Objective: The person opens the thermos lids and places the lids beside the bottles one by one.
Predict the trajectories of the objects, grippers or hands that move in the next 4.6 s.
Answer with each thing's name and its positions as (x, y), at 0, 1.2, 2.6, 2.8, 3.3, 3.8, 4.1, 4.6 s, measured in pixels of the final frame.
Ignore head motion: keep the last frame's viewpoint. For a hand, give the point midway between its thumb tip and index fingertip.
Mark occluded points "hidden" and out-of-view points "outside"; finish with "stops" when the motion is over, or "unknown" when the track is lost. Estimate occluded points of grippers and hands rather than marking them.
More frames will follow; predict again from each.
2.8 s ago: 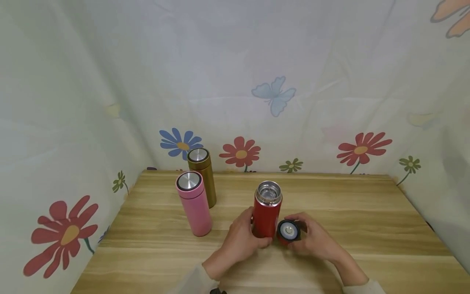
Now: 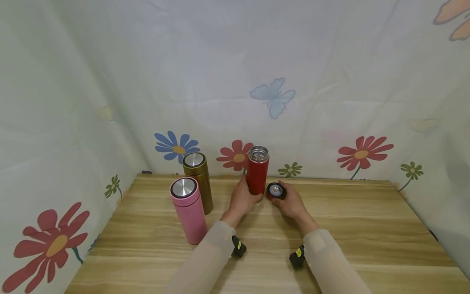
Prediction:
left hand: (251, 183) (246, 198) (216, 240) (208, 242) (183, 229) (181, 215) (185, 213) (189, 212)
right hand: (271, 189) (279, 200) (240, 230) (234, 230) (219, 226) (208, 220) (201, 218) (196, 215)

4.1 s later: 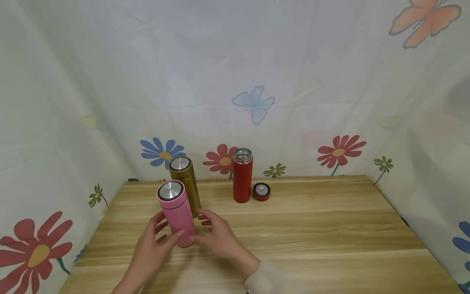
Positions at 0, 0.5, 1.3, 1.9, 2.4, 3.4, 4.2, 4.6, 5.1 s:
pink thermos bottle: (179, 219) (179, 219) (179, 219) (179, 219) (186, 217) (214, 217) (238, 218) (244, 224) (247, 230)
pink thermos lid with steel top: (171, 193) (172, 192) (171, 193) (171, 193) (180, 191) (210, 191) (237, 191) (245, 196) (248, 203)
left hand: (173, 216) (177, 215) (176, 215) (176, 215) (184, 213) (211, 214) (233, 214) (240, 218) (243, 222)
right hand: (189, 220) (184, 218) (184, 218) (183, 217) (189, 215) (216, 216) (239, 219) (245, 223) (245, 229)

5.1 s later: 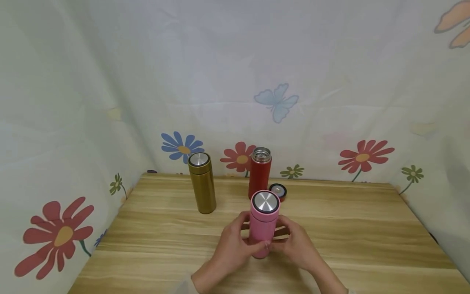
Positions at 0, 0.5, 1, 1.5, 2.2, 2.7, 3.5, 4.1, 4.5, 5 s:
right hand: (260, 229) (260, 231) (259, 235) (256, 235) (262, 212) (252, 207) stops

